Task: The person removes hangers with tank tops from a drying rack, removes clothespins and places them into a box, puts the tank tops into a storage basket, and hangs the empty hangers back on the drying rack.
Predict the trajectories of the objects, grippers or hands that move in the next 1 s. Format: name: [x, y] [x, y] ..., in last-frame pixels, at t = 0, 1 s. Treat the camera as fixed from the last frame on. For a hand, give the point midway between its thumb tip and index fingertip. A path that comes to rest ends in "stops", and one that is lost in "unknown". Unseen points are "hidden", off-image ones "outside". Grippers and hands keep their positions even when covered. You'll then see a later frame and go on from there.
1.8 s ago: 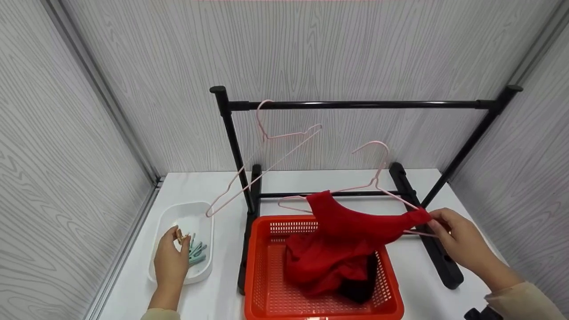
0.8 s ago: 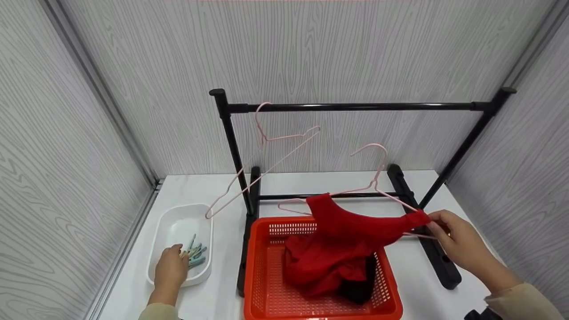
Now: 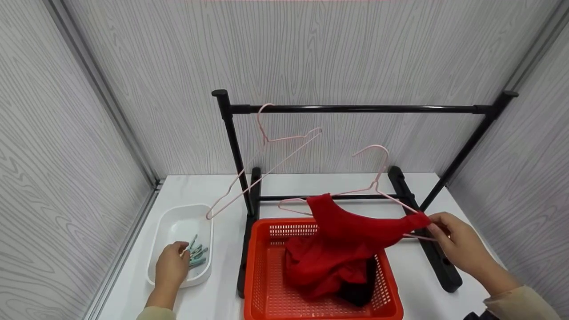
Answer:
left hand: [184, 243] [204, 195]

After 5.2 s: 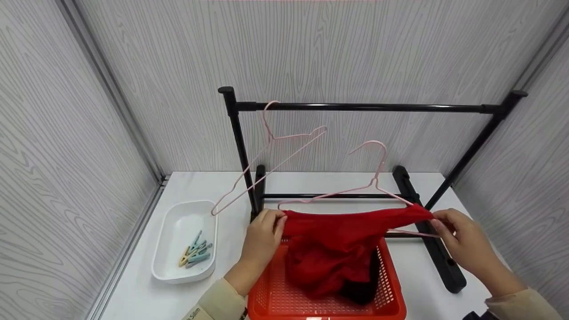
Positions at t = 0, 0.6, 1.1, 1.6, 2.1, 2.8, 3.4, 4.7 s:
pink wire hanger: [371, 196] [373, 191] [368, 192] [365, 196] [359, 200] [355, 195] [350, 196] [321, 179]
left hand: [282, 213] [296, 223] [299, 213] [303, 194] [309, 194] [306, 192] [303, 193] [274, 182]
right hand: [426, 217] [424, 213] [420, 214] [417, 216] [412, 217] [408, 205] stops

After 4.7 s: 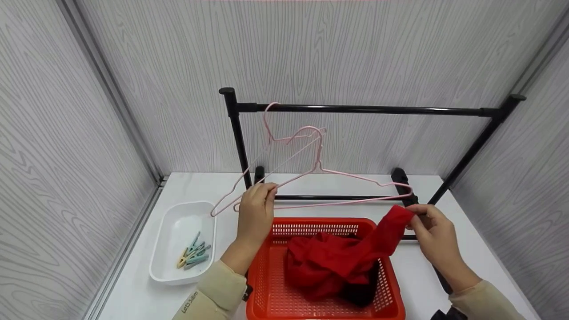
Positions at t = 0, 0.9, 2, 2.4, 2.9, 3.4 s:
pink wire hanger: [321, 180] [325, 185] [332, 193] [334, 193] [338, 191] [341, 190]
left hand: [274, 184] [280, 188] [286, 193] [289, 192] [291, 190] [279, 162]
right hand: [406, 208] [359, 222] [388, 196] [387, 199] [392, 196] [394, 195]

